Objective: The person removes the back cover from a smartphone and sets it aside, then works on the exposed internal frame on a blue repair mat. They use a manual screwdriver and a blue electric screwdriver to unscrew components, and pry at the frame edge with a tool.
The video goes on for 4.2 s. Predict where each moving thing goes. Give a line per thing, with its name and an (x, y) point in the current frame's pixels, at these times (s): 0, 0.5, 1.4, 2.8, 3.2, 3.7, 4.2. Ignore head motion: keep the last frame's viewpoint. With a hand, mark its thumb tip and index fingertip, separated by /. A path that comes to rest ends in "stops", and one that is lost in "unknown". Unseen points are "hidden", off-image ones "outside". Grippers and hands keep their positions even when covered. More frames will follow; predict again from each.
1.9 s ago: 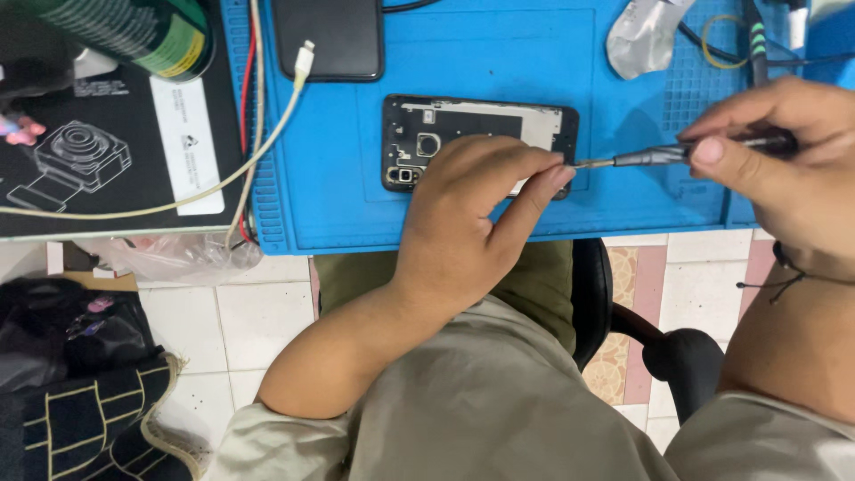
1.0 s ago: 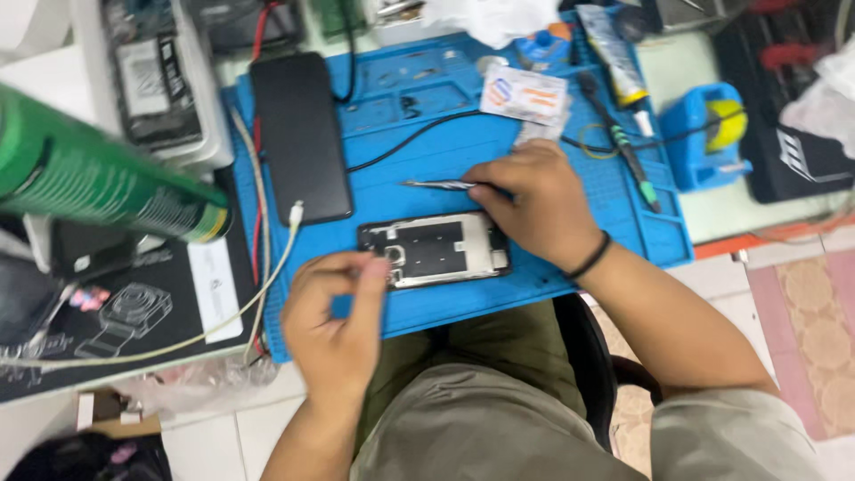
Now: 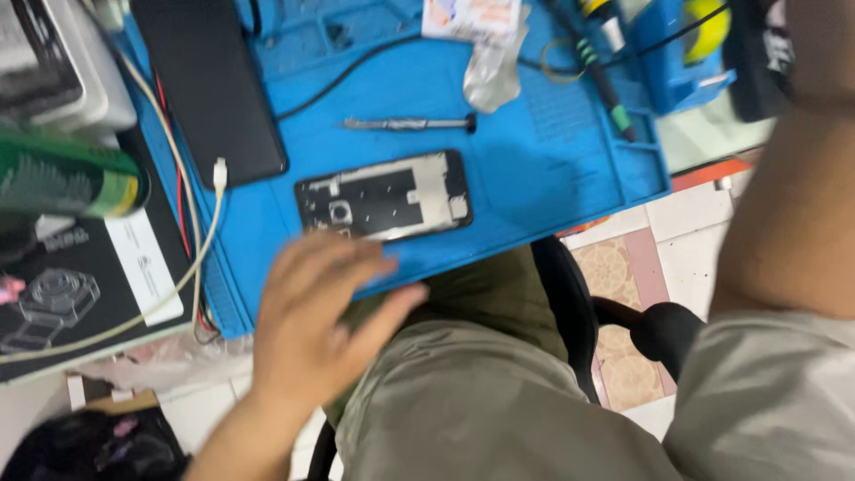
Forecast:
smartphone with exposed internal frame: (383, 200) (385, 192) (384, 189) (388, 184) stops
blue electric screwdriver: hidden (543, 352) (517, 349) (518, 316) (515, 310) (514, 306) (543, 295)
left hand: (411, 300)/(382, 268) (461, 300)/(459, 245) (457, 322)/(480, 240) (457, 305)/(476, 201) (464, 303)/(474, 196) (467, 300)/(472, 190) (477, 293)/(482, 183)
right hand: (716, 12)/outside (531, 340)/(513, 309) (508, 337)/(495, 291) (503, 299)/(495, 287) (504, 293)/(495, 278) (502, 286)/(489, 266) (526, 271)/(514, 254)

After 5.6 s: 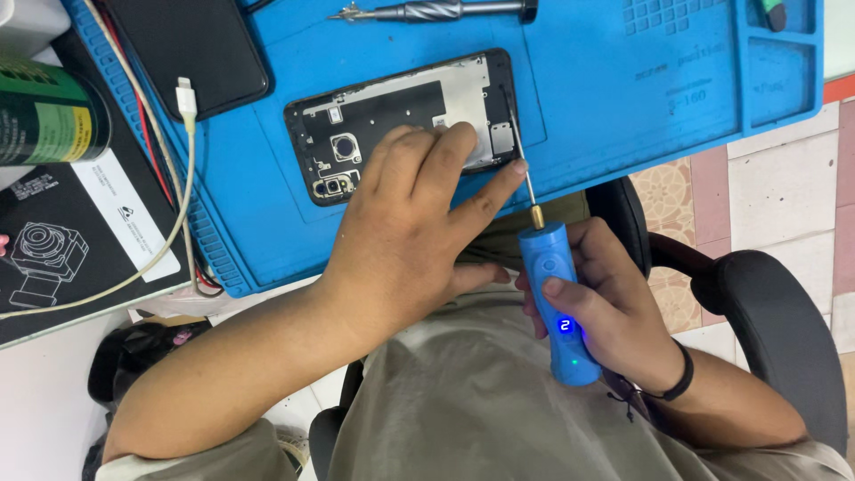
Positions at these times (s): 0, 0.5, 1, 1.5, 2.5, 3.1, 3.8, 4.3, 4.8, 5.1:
smartphone with exposed internal frame: (402, 126) (401, 124) (404, 122) (404, 123) (405, 133) (415, 123) (422, 120) stops
blue electric screwdriver: (557, 301) (555, 287) (556, 284) (558, 283) (644, 248) (721, 138) (721, 141) (733, 135) (728, 145) (721, 139)
left hand: (491, 285)/(522, 171) (489, 269)/(525, 155) (489, 265)/(525, 155) (493, 265)/(524, 155) (470, 256)/(450, 186) (492, 246)/(489, 120) stops
right hand: (553, 286)/(551, 254) (551, 264)/(547, 238) (549, 262)/(545, 235) (550, 259)/(545, 230) (635, 278)/(633, 202) (705, 175)/(685, 109) (712, 167)/(693, 112) (720, 166)/(707, 112) (720, 165)/(705, 116) (707, 162)/(700, 111)

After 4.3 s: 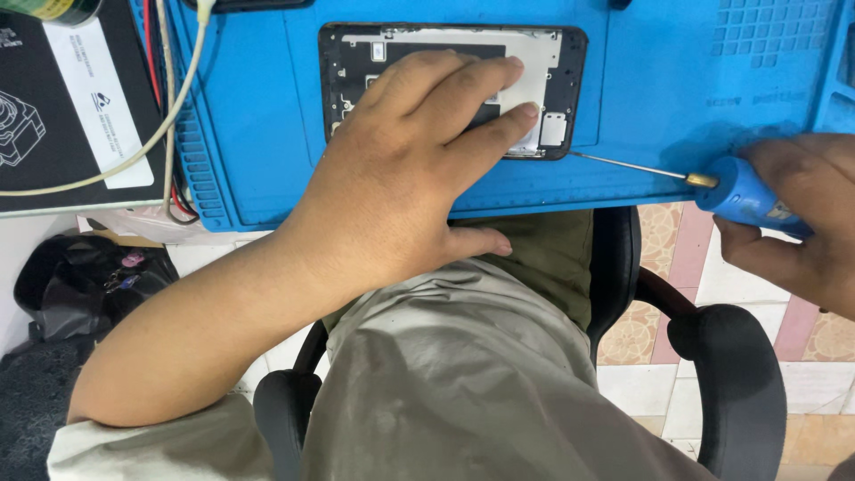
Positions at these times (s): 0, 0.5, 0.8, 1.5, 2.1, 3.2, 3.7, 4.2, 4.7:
smartphone with exposed internal frame: (452, 91) (452, 90) (452, 89) (455, 90) (451, 90) (448, 90) (432, 93) (426, 85) (428, 82)
blue electric screwdriver: (753, 195) (747, 203) (744, 196) (720, 193) (712, 197) (687, 204) (683, 223) (713, 193) (734, 184)
left hand: (493, 250)/(528, 120) (495, 249)/(530, 118) (496, 249)/(532, 118) (503, 244)/(531, 120) (514, 224)/(529, 117) (512, 213)/(522, 117) (395, 207)/(339, 47) (374, 173)/(276, 22) (373, 172)/(290, 27)
right hand: (730, 222)/(736, 164) (731, 221)/(734, 168) (721, 215)/(733, 162) (697, 218)/(714, 164) (696, 218)/(714, 164) (676, 216)/(687, 175) (658, 230)/(671, 179) (681, 219)/(683, 175) (709, 204)/(708, 135)

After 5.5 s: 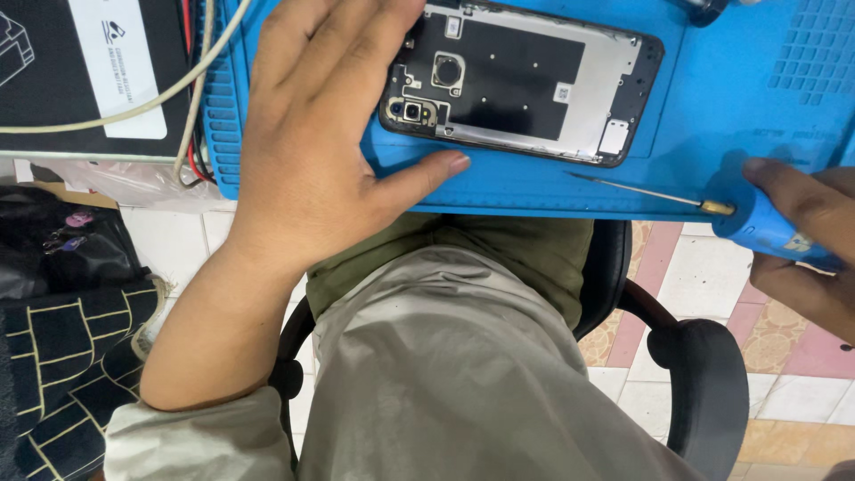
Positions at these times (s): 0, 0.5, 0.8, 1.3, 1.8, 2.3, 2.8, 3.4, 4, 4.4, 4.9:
blue electric screwdriver: (772, 227) (780, 222) (782, 225) (771, 236) (753, 232) (735, 231) (700, 230) (688, 221) (615, 200) (603, 202) (610, 213)
left hand: (440, 160)/(403, 10) (437, 161)/(403, 7) (437, 164)/(403, 6) (435, 165)/(392, 8) (441, 193)/(394, 10) (439, 196)/(382, 6) (431, 197)/(368, 13) (435, 197)/outside (434, 199)/outside (438, 200)/outside (418, 235)/(318, 13)
right hand: (757, 236)/(752, 175) (754, 238)/(748, 195) (759, 255)/(753, 192) (730, 277)/(739, 167) (736, 263)/(735, 166) (728, 255)/(721, 151) (703, 264)/(688, 142) (671, 249)/(660, 121) (647, 256)/(624, 133) (629, 250)/(600, 133) (590, 222)/(591, 132)

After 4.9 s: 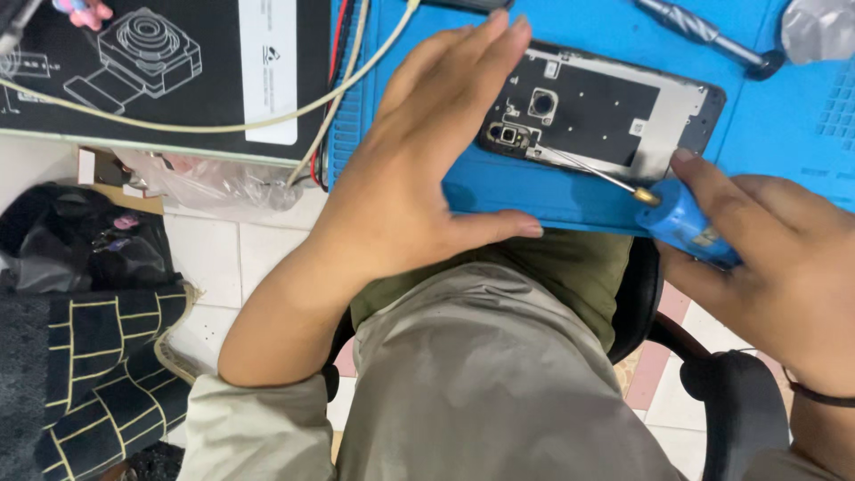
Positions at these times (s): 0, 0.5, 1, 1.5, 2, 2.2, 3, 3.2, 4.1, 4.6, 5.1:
smartphone with exposed internal frame: (600, 115) (606, 108) (606, 108) (606, 108) (606, 108) (606, 108) (581, 122) (587, 123) (657, 111) stops
blue electric screwdriver: (689, 226) (672, 322) (577, 357) (567, 358) (575, 347) (595, 342) (666, 361) (673, 367) (584, 345) (565, 331) (562, 325)
left hand: (529, 230)/(513, 45) (548, 307)/(547, 287) (480, 356)/(471, 354) (456, 366)/(448, 364) (208, 144)/(203, 177) (232, 146)/(209, 171) (518, 166)/(551, 11) (530, 176)/(535, 65) (537, 194)/(560, 41) (542, 176)/(558, 53) (527, 168)/(554, 34)
right hand: (665, 236)/(678, 154) (659, 350)/(647, 274) (548, 378)/(561, 354) (542, 381)/(551, 354) (555, 349)/(557, 334) (587, 371)/(558, 305) (681, 341)/(631, 296) (690, 349)/(641, 304) (581, 317)/(558, 295) (555, 304)/(547, 287) (554, 298)/(547, 282)

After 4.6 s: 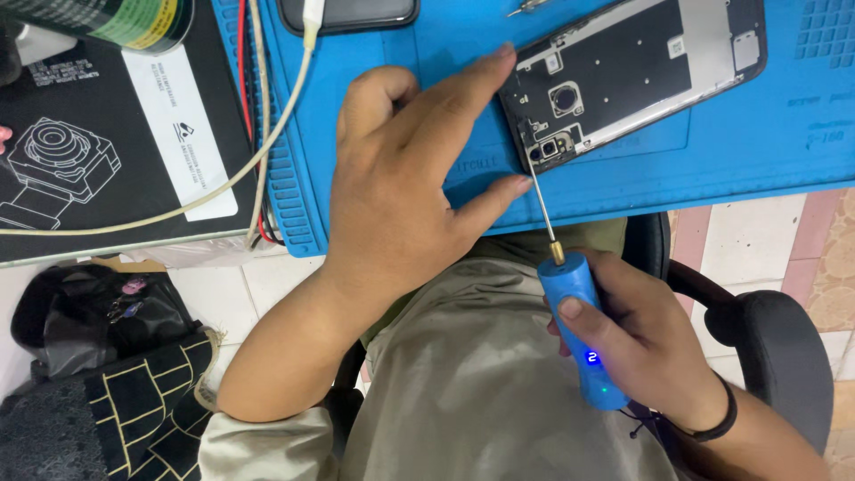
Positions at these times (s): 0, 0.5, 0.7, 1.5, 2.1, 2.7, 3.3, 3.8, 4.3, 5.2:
blue electric screwdriver: (583, 329) (578, 325) (568, 316) (553, 318) (558, 322) (574, 322) (579, 325) (587, 327) (589, 329) (575, 317)
left hand: (520, 186)/(501, 65) (502, 182)/(492, 45) (493, 156)/(479, 35) (492, 154)/(474, 39) (490, 152)/(471, 41) (500, 156)/(480, 42) (497, 158)/(487, 52) (505, 154)/(492, 50) (501, 158)/(493, 53) (499, 161)/(491, 53)
right hand: (566, 304)/(554, 284) (564, 300)/(554, 280) (550, 291)/(545, 279) (545, 313)/(535, 244) (552, 310)/(542, 252) (564, 311)/(551, 259) (566, 304)/(555, 261) (572, 314)/(564, 277) (569, 314)/(568, 267) (554, 297)/(558, 270)

